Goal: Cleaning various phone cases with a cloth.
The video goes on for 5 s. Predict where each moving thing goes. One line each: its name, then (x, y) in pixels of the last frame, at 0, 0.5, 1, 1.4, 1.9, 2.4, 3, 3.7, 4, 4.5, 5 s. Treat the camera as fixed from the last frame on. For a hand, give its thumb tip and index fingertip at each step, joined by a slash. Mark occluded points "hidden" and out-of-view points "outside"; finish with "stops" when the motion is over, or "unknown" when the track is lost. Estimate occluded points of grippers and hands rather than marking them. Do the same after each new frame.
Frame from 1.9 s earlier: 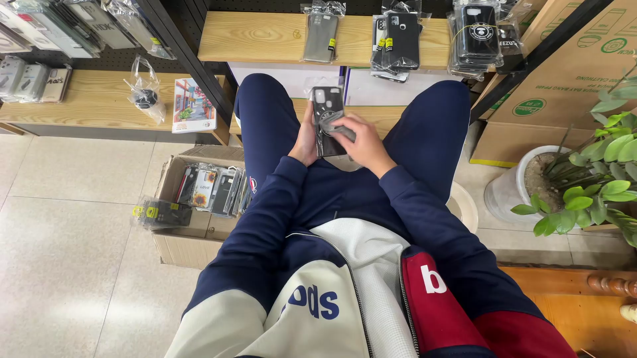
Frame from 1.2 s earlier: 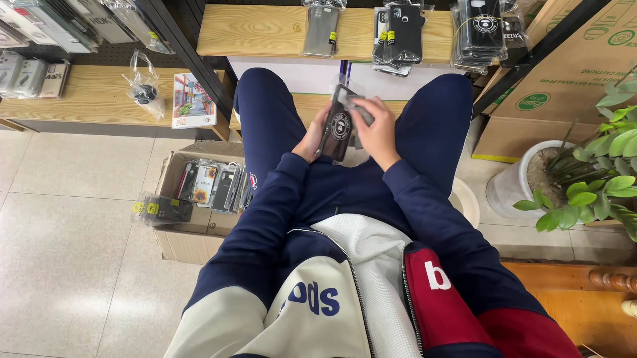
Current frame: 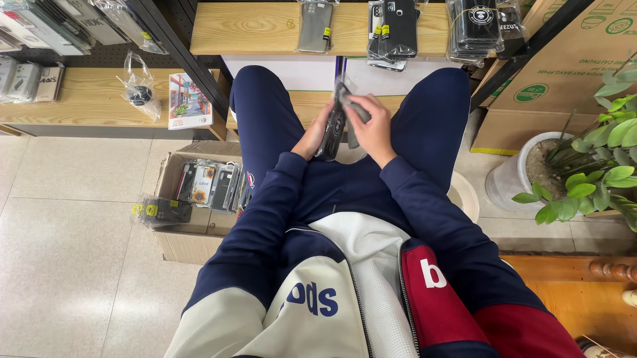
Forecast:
black phone case with round white logo in clear wrap: (333, 125) (332, 124) (338, 125) (335, 125) (338, 125) (335, 121) (331, 117) (331, 118) (327, 116) (320, 116) (330, 129)
grey cleaning cloth: (354, 114) (350, 120) (359, 114) (354, 116) (358, 115) (358, 115) (357, 115) (359, 113) (352, 119) (344, 130) (349, 122)
left hand: (340, 95)/(341, 103) (331, 99)/(333, 103) (336, 99)/(345, 107) (333, 96)/(337, 101) (346, 97)/(344, 106) (324, 95)/(337, 107) (317, 96)/(334, 102) (315, 99)/(331, 101) (310, 97)/(328, 99) (304, 97)/(320, 99) (324, 102)/(333, 108)
right hand: (347, 105)/(345, 99) (341, 110)/(338, 104) (352, 103)/(351, 96) (348, 108)/(345, 100) (352, 104)/(350, 97) (351, 106)/(350, 99) (350, 106)/(349, 98) (352, 104)/(352, 96) (344, 109)/(344, 102) (331, 123)/(328, 117) (338, 114)/(338, 107)

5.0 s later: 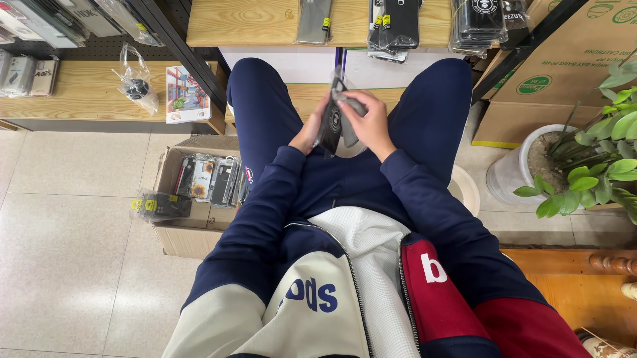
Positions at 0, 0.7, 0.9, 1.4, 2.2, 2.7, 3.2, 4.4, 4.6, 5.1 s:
black phone case with round white logo in clear wrap: (331, 119) (329, 103) (324, 107) (317, 105) (308, 99) (322, 102) (331, 108) (320, 99) (334, 113) (335, 117)
grey cleaning cloth: (350, 112) (339, 122) (334, 136) (337, 131) (338, 128) (350, 113) (362, 98) (335, 124) (349, 109) (353, 106)
left hand: (325, 91)/(335, 98) (310, 86)/(332, 94) (301, 84)/(325, 92) (298, 86)/(317, 90) (285, 82)/(306, 82) (300, 84)/(318, 84) (314, 90)/(329, 93) (300, 81)/(320, 85) (321, 82)/(336, 92) (323, 86)/(348, 103)
right hand: (340, 103)/(340, 96) (326, 121)/(323, 112) (320, 134)/(316, 124) (322, 129)/(320, 119) (326, 125)/(324, 116) (335, 106)/(336, 99) (357, 87)/(358, 81) (324, 117)/(315, 110) (341, 103)/(335, 93) (346, 98)/(342, 89)

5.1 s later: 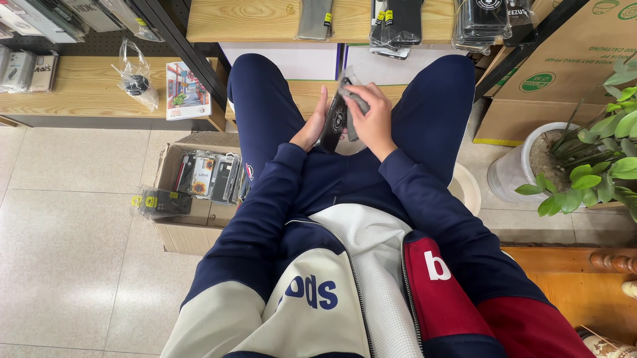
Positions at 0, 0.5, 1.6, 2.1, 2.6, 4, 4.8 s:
black phone case with round white logo in clear wrap: (336, 116) (331, 114) (332, 105) (333, 105) (336, 110) (318, 102) (317, 99)
grey cleaning cloth: (354, 104) (342, 118) (362, 103) (361, 102) (361, 104) (337, 127) (342, 120)
left hand: (324, 84)/(349, 102) (305, 89)/(342, 102) (314, 84)/(331, 88) (315, 86)/(331, 89) (320, 87)/(336, 90) (301, 86)/(320, 85) (299, 78)/(319, 81)
right hand: (347, 97)/(343, 88) (330, 113)/(321, 106) (354, 92)/(356, 86) (355, 90)/(356, 83) (354, 94)/(354, 88) (323, 127)/(321, 118) (327, 116)/(326, 109)

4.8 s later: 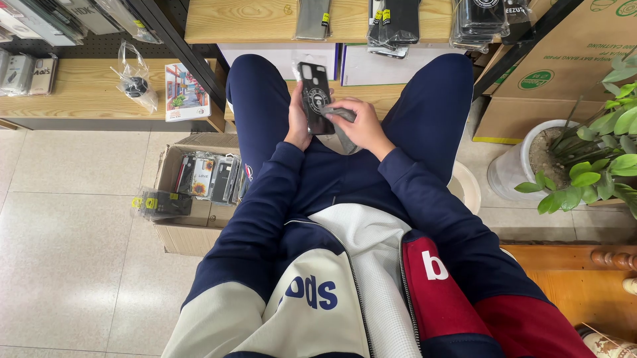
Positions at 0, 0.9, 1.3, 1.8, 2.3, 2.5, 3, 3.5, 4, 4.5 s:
black phone case with round white logo in clear wrap: (317, 98) (325, 100) (310, 96) (331, 105) (316, 97) (327, 101) (311, 96) (335, 107) (337, 114) (328, 111)
grey cleaning cloth: (342, 120) (354, 107) (346, 114) (361, 102) (347, 113) (354, 106) (347, 116) (360, 104) (363, 101) (345, 112)
left hand: (299, 78)/(319, 81) (304, 82)/(320, 86) (289, 77)/(306, 77) (314, 87)/(327, 89) (294, 81)/(312, 80) (307, 84)/(328, 88) (287, 80)/(314, 75) (326, 86)/(344, 96) (336, 90)/(350, 108) (324, 93)/(338, 104)
right hand: (327, 116)/(326, 109) (344, 96)/(343, 89) (332, 108)/(334, 101) (353, 89)/(353, 83) (336, 106)/(337, 98) (344, 96)/(345, 90) (334, 112)/(335, 104) (353, 93)/(357, 88) (358, 85)/(358, 79) (333, 103)/(332, 96)

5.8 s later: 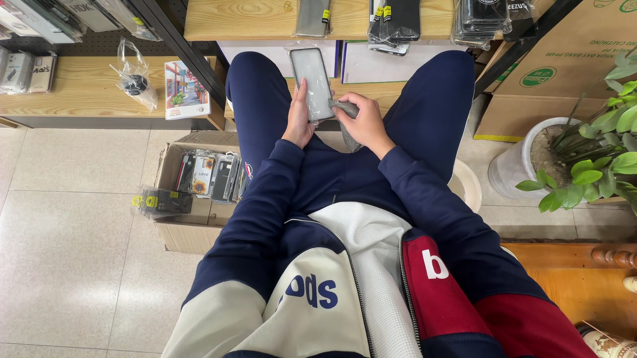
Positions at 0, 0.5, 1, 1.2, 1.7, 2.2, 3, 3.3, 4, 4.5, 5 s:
black phone case with round white logo in clear wrap: (314, 85) (336, 94) (344, 103) (342, 110) (344, 112) (342, 99) (330, 94) (340, 106) (338, 100) (324, 91) (332, 94)
grey cleaning cloth: (347, 116) (360, 103) (373, 94) (364, 98) (369, 95) (342, 114) (339, 120) (359, 102) (352, 107) (340, 119) (350, 111)
left hand: (306, 77)/(302, 74) (325, 86)/(323, 84) (334, 85)/(346, 96) (326, 87)/(347, 101) (327, 89)/(350, 101) (309, 89)/(340, 104) (297, 83)/(328, 89) (316, 84)/(345, 96) (311, 84)/(339, 93) (296, 79)/(318, 80) (301, 80)/(330, 84)
right hand: (336, 111)/(337, 104) (353, 92)/(356, 88) (368, 83)/(370, 80) (355, 87)/(358, 83) (361, 82)/(364, 78) (332, 109)/(328, 104) (327, 119)/(327, 113) (349, 92)/(353, 87) (341, 99)/(344, 93) (329, 116)/(328, 109) (336, 105)/(339, 98)

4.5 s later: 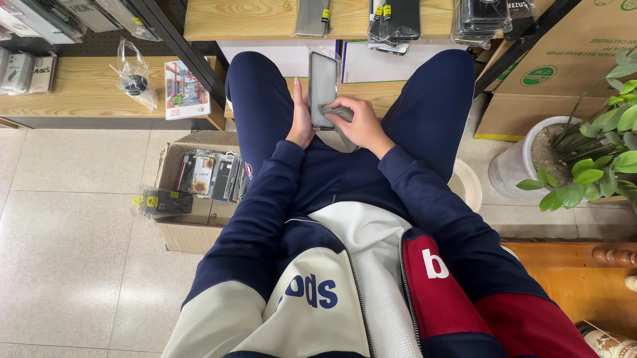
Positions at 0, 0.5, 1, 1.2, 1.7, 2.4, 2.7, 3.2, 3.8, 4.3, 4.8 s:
black phone case with round white logo in clear wrap: (323, 91) (332, 93) (340, 99) (332, 93) (335, 93) (341, 111) (345, 100) (337, 97) (318, 85) (381, 19) (403, 9)
grey cleaning cloth: (340, 118) (350, 110) (364, 99) (356, 108) (360, 103) (361, 98) (342, 113) (342, 117) (338, 119) (372, 80) (395, 61)
left hand: (295, 78)/(318, 79) (301, 79)/(330, 83) (315, 78)/(347, 91) (303, 81)/(330, 84) (304, 78)/(331, 82) (321, 84)/(345, 94) (314, 82)/(329, 92) (305, 79)/(337, 90) (321, 77)/(304, 67) (312, 85)/(315, 76) (316, 90)/(321, 80)
right hand: (329, 115)/(328, 109) (336, 104)/(339, 97) (357, 88)/(360, 83) (345, 99)/(347, 94) (351, 92)/(354, 87) (348, 89)/(352, 85) (332, 110)/(330, 103) (329, 116)/(329, 109) (327, 120)/(337, 110) (386, 50)/(383, 49) (409, 24)/(410, 58)

